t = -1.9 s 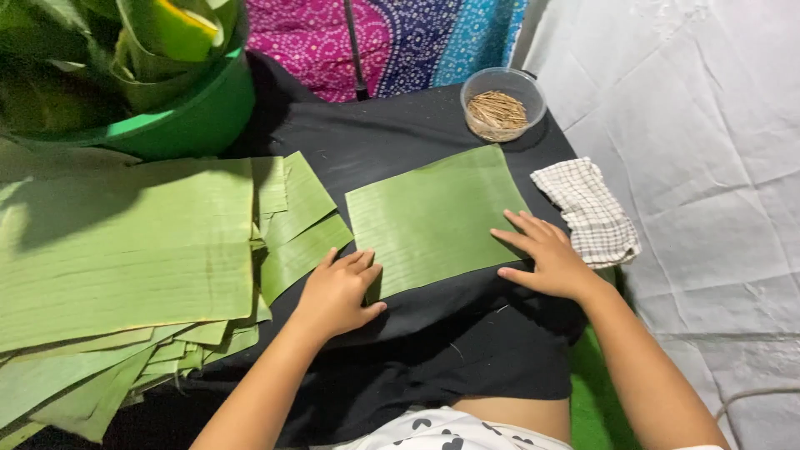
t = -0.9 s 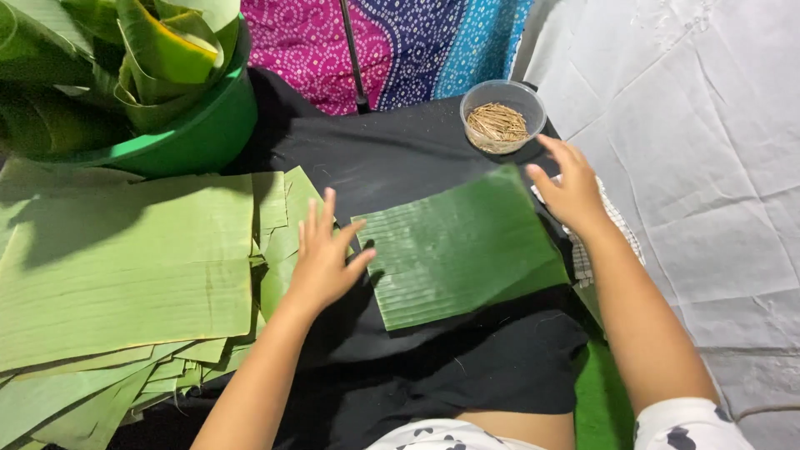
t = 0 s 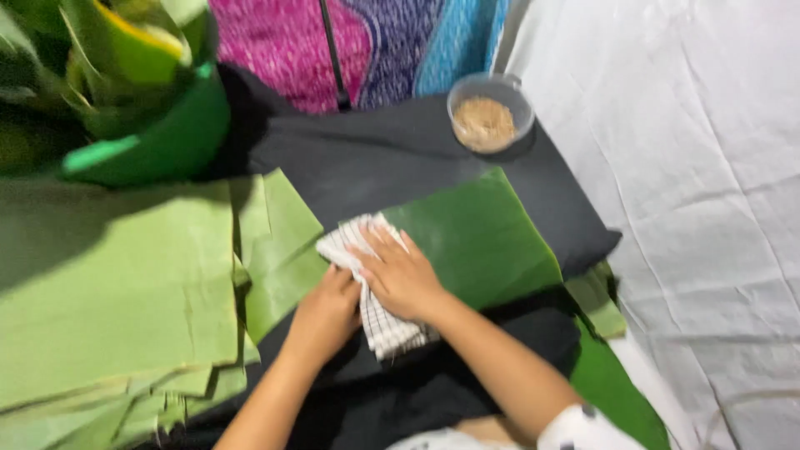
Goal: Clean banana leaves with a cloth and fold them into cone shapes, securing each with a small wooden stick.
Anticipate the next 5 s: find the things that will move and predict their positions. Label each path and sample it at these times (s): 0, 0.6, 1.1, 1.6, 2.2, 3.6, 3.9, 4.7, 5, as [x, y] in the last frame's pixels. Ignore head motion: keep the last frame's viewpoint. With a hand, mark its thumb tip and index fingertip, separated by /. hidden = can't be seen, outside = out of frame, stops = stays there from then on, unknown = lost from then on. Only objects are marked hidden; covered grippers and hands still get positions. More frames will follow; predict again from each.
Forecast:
wide banana leaf sheet: [460, 247] [437, 262] [436, 255] [450, 253] [482, 181] [380, 285] [374, 293] [404, 307] [405, 312]
white checked cloth: [378, 288] [484, 246] [500, 272] [573, 215] [587, 255] stops
narrow banana leaf strip: hidden hidden hidden hidden hidden [444, 321] [380, 348] [465, 289] [500, 265]
left hand: [362, 311]/[361, 283] [374, 301]/[362, 282] [369, 308]/[364, 300] [390, 340]/[386, 280] [362, 296]/[316, 258] [317, 361]/[353, 320] [298, 338]/[326, 333] [367, 339]/[339, 291] [375, 343]/[327, 286]
right hand: [363, 271]/[350, 250] [456, 230]/[468, 192] [456, 271]/[463, 223] [550, 201]/[548, 175] [527, 206]/[526, 193] [515, 225]/[498, 228] [473, 254]/[465, 255] [473, 237]/[471, 217] [457, 287]/[467, 283]

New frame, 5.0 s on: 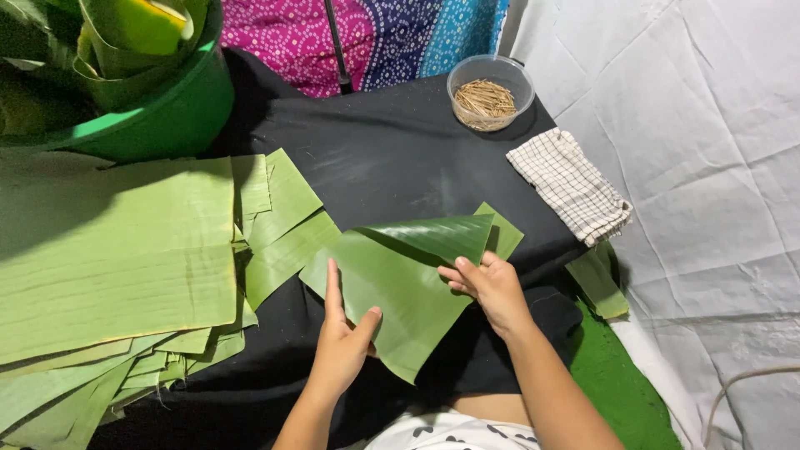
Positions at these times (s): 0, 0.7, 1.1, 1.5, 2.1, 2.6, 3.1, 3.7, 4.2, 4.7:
wide banana leaf sheet: [406, 285] [416, 262] [432, 294] [425, 320] [424, 306] [416, 283] [412, 285] [412, 274] [420, 247] [440, 253]
narrow banana leaf strip: [498, 233] [488, 237] [491, 228] [466, 239] [453, 253] [458, 227] [448, 230] [456, 205] [479, 193] [480, 191]
left hand: [375, 310]/[328, 258] [417, 318]/[385, 271] [390, 312]/[406, 254] [406, 366]/[417, 290] [384, 345]/[399, 283] [383, 339]/[379, 272] [417, 345]/[423, 280] [413, 270]/[430, 269] [395, 287]/[355, 244] [406, 288]/[420, 311]
right hand: [457, 260]/[468, 258] [463, 296]/[451, 291] [473, 321]/[463, 322] [498, 320]/[468, 313] [456, 229]/[463, 235] [471, 255]/[464, 255] [451, 273]/[448, 272] [439, 242]/[444, 238] [465, 227]/[471, 226] [485, 213]/[510, 239]

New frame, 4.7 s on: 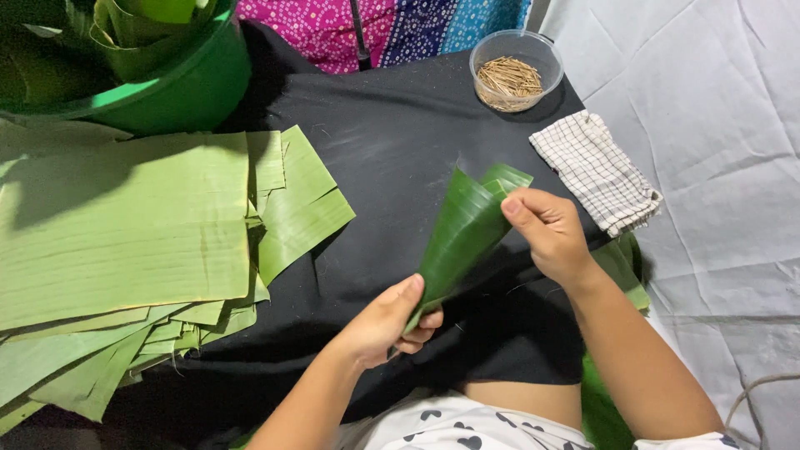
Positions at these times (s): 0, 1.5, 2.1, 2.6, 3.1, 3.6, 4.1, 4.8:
wide banana leaf sheet: [458, 240] [461, 229] [454, 170] [464, 186] [435, 146] [483, 21] [440, 47] [450, 61]
left hand: [421, 274]/[434, 298] [417, 256]/[418, 273] [418, 226]/[432, 218] [415, 233]/[426, 221] [396, 201]/[432, 217] [459, 104]/[475, 98] [442, 97]/[456, 95] [458, 108]/[458, 105]
right hand: [508, 201]/[533, 229] [513, 198]/[511, 221] [420, 260]/[479, 188] [513, 135]/[498, 148] [498, 139]/[564, 81] [457, 109]/[521, 29] [502, 66]/[500, 56] [498, 96]/[501, 103]

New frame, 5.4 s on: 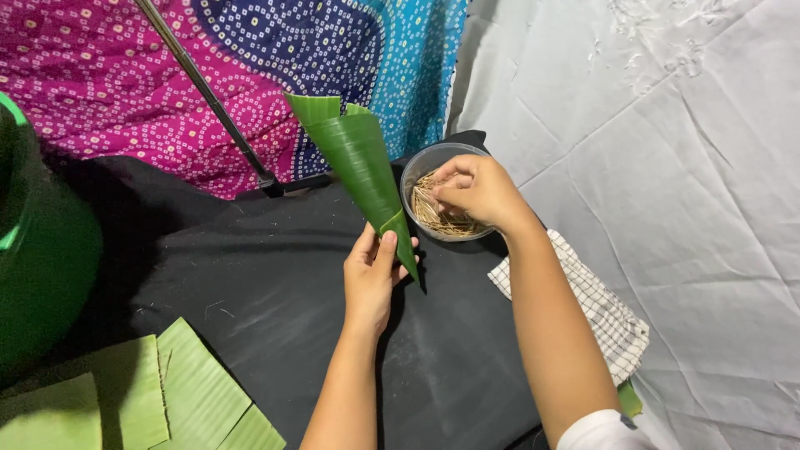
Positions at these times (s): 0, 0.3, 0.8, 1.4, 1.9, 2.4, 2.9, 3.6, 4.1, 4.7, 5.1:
small wooden stick: hidden [440, 188] [412, 218] [405, 225] [405, 226] [408, 228] [406, 228] [414, 221] [432, 216] [407, 227] [408, 220]
left hand: [393, 232]/[378, 210] [390, 231]/[378, 209] [391, 231]/[381, 208] [391, 232]/[382, 208] [391, 234]/[384, 209] [393, 236]/[388, 210] [402, 237]/[390, 212] [404, 235]/[396, 207] [395, 231]/[398, 210] [390, 230]/[389, 208] [392, 232]/[389, 208]
right hand: [438, 196]/[435, 180] [448, 184]/[448, 174] [425, 211]/[427, 204] [417, 219]/[420, 217] [418, 219]/[423, 220] [419, 220]/[424, 219] [415, 222]/[419, 221] [431, 208]/[432, 205] [448, 197]/[445, 187] [420, 222]/[409, 221] [427, 211]/[417, 215]

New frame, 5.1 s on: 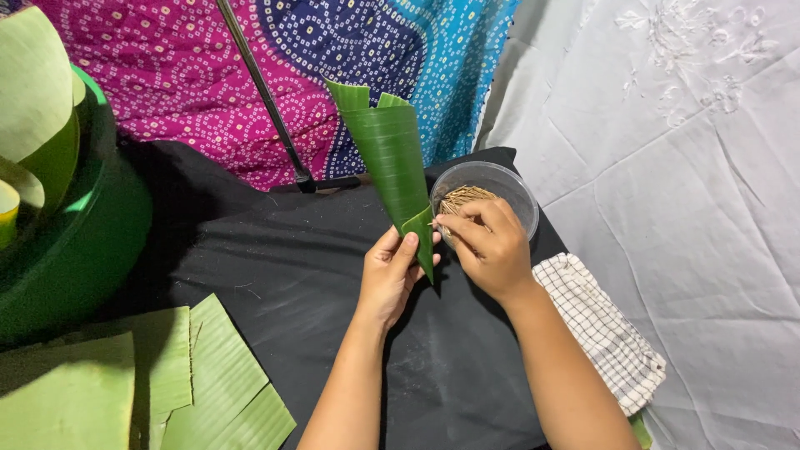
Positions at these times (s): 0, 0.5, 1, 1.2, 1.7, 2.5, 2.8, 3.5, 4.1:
wide banana leaf sheet: [394, 169] [403, 168] [404, 174] [406, 172] [403, 173] [415, 175] [418, 175] [427, 175] [436, 171]
small wooden stick: [432, 224] [432, 227] [431, 230] [432, 230] [434, 228] [440, 232] [444, 228] [448, 227] [442, 232]
left hand: [415, 234]/[414, 212] [422, 236]/[419, 214] [420, 237]/[428, 222] [420, 236]/[429, 223] [416, 232]/[429, 220] [420, 235]/[435, 223] [424, 239]/[430, 235] [422, 237]/[432, 233] [415, 234]/[424, 227]
right hand: [451, 217]/[442, 220] [450, 219]/[439, 224] [447, 224]/[434, 228] [446, 226]/[436, 227] [445, 233]/[442, 223] [446, 228]/[445, 232] [451, 222]/[450, 222] [461, 219]/[459, 222] [451, 227]/[451, 230]

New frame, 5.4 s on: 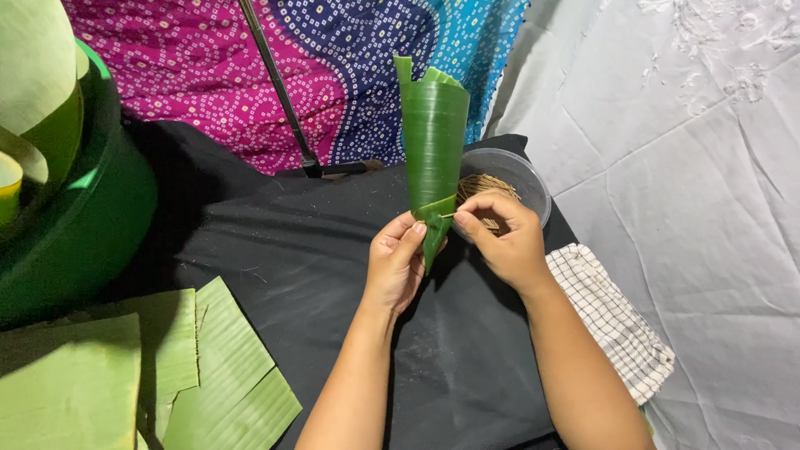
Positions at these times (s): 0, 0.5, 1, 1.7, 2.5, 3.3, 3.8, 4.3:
wide banana leaf sheet: [434, 156] [442, 162] [463, 155] [473, 169] [460, 154] [472, 187] [470, 200] [456, 224]
small wooden stick: [448, 216] [452, 222] hidden hidden hidden [452, 264] [426, 265] hidden
left hand: [425, 224]/[430, 211] [430, 229]/[436, 217] [470, 256]/[425, 194] [461, 253]/[443, 216] [417, 226]/[421, 216] [425, 222]/[467, 235] [422, 221]/[467, 249] [435, 305]/[416, 228]
right hand: [454, 213]/[458, 212] [483, 193]/[480, 172] [446, 212]/[493, 154] [447, 225]/[490, 163] [466, 219]/[484, 159] [464, 220]/[541, 142] [472, 222]/[529, 156] [430, 267]/[542, 172]

